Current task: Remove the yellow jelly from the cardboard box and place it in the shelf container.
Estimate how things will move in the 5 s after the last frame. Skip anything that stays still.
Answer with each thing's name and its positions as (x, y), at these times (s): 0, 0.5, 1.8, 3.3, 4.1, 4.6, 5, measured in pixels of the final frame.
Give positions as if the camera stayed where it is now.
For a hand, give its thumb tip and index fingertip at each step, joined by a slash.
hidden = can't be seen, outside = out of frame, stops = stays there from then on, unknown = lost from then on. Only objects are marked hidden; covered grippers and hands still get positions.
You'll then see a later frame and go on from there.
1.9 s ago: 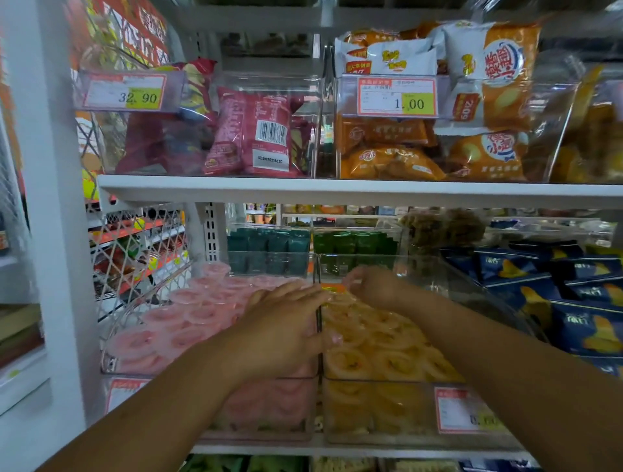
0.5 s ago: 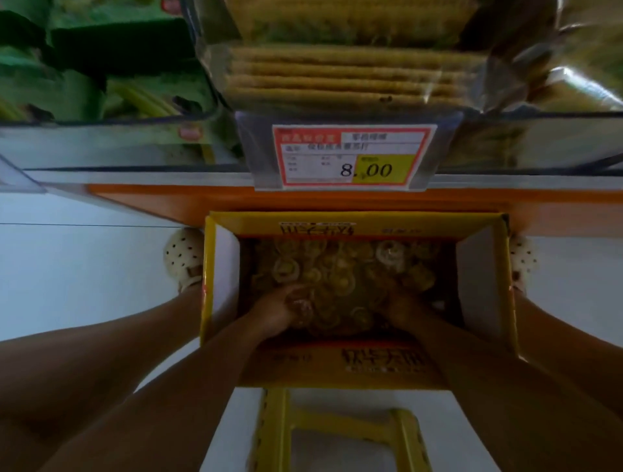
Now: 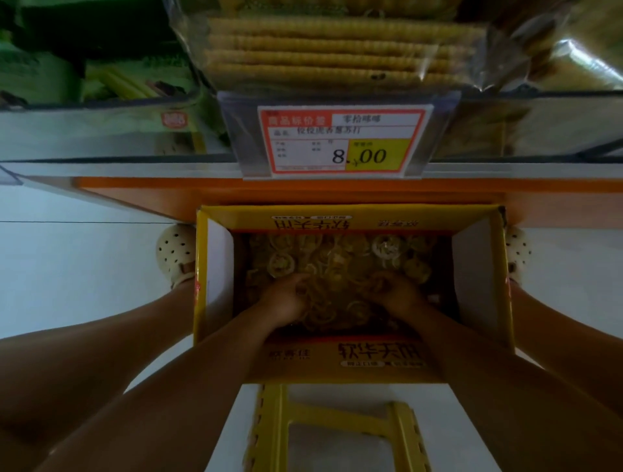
yellow jelly cup: hidden (382, 286) (380, 287) (370, 291) hidden hidden hidden
yellow jelly cup: hidden hidden (314, 299) (316, 274) hidden hidden hidden
left hand: (305, 302)/(308, 276) (317, 286)/(324, 269) (306, 289)/(312, 291) (338, 286)/(333, 240) unknown
right hand: (363, 295)/(368, 282) (376, 298)/(383, 276) (372, 292)/(384, 271) (383, 313)/(385, 276) unknown

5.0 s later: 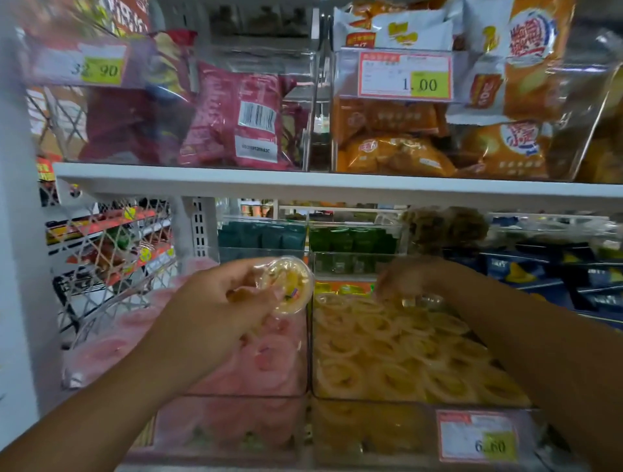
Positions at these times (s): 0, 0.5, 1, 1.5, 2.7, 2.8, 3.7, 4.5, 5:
yellow jelly cup: (391, 302) (399, 305) (406, 304) (406, 304) hidden hidden hidden hidden hidden
yellow jelly cup: (285, 284) (302, 295) (338, 286) (437, 301) hidden hidden hidden hidden hidden
yellow jelly cup: hidden hidden (300, 285) (278, 275) (335, 272) (330, 280) (345, 351) hidden hidden
left hand: (283, 289)/(288, 272) (297, 298)/(302, 273) (344, 286)/(337, 251) (296, 286)/(302, 255) (332, 316)/(337, 291) (331, 314)/(336, 287) (365, 412)/(372, 357) outside outside
right hand: (369, 297)/(374, 301) (396, 301)/(379, 295) (350, 278)/(345, 271) (424, 283)/(427, 286) (341, 274)/(342, 266) (338, 279)/(337, 269) (437, 340)/(406, 318) outside outside

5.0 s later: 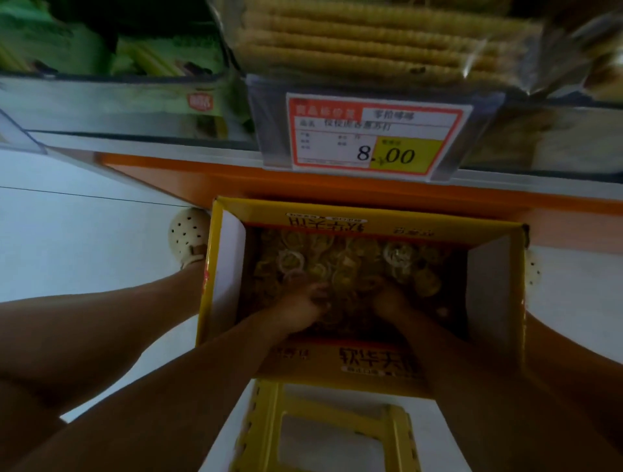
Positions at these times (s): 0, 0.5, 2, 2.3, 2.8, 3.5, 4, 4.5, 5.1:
yellow jelly cup: hidden hidden hidden hidden hidden (350, 282) (347, 353) hidden hidden
yellow jelly cups: hidden hidden hidden hidden (304, 251) (296, 253) (317, 309) hidden hidden
left hand: (323, 309)/(328, 287) (342, 291)/(327, 276) (338, 275)/(351, 282) (311, 280)/(319, 276) (311, 249)/(298, 243) (304, 257)/(301, 241) (334, 314)/(334, 281) unknown
right hand: (372, 282)/(359, 288) (368, 295)/(365, 281) (382, 298)/(390, 289) (352, 267)/(366, 270) (359, 266)/(363, 272) (363, 284)/(366, 286) (366, 343)/(372, 357) unknown

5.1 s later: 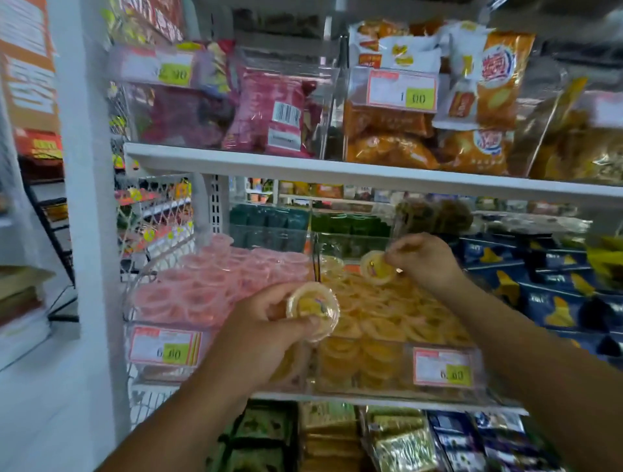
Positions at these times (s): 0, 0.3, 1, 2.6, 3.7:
yellow jelly cup: (377, 267) (361, 260) (365, 269) (363, 265) hidden
yellow jelly cups: (311, 311) (291, 279) (290, 277) (312, 274) hidden
left hand: (320, 320)/(320, 290) (300, 287)/(304, 260) (301, 285)/(307, 250) (317, 285)/(322, 253) (370, 250)/(366, 218)
right hand: (384, 255)/(384, 262) (365, 244)/(374, 254) (378, 265)/(374, 261) (366, 254)/(357, 244) (405, 264)/(401, 263)

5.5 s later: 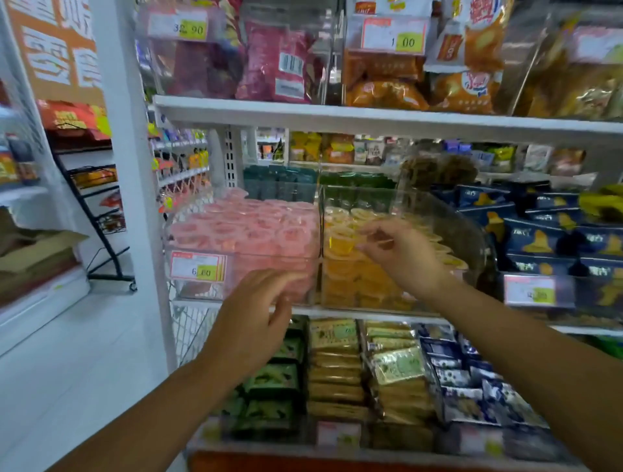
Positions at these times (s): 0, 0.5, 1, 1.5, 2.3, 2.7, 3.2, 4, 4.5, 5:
left hand: (288, 296)/(309, 271) outside outside outside outside outside outside outside outside outside
right hand: (357, 243)/(354, 236) outside outside outside outside outside outside outside outside outside

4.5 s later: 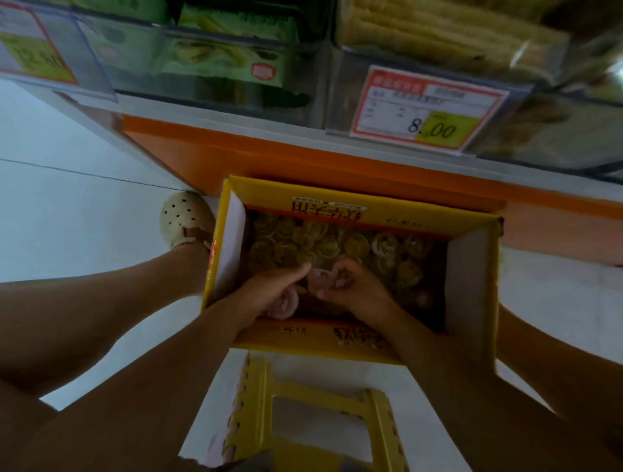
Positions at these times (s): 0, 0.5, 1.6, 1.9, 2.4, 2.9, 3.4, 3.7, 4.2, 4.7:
pink jelly cups: (282, 303) (300, 295) (300, 296) (303, 301) (302, 301) (312, 281) (357, 287) hidden hidden hidden
pink jelly cups: (327, 281) hidden (379, 289) (353, 292) (359, 319) (372, 296) (443, 341) hidden hidden hidden
left hand: (312, 266)/(318, 288) (317, 297)/(312, 271) (317, 293)/(315, 273) (321, 307)/(321, 277) (303, 301)/(317, 291) (316, 282)/(324, 266) (349, 261)/(363, 205) unknown
right hand: (316, 294)/(329, 282) (405, 295)/(409, 289) (370, 270)/(356, 268) (352, 268)/(334, 269) (327, 312)/(318, 302) (380, 286)/(364, 266) (446, 328)/(384, 296) unknown

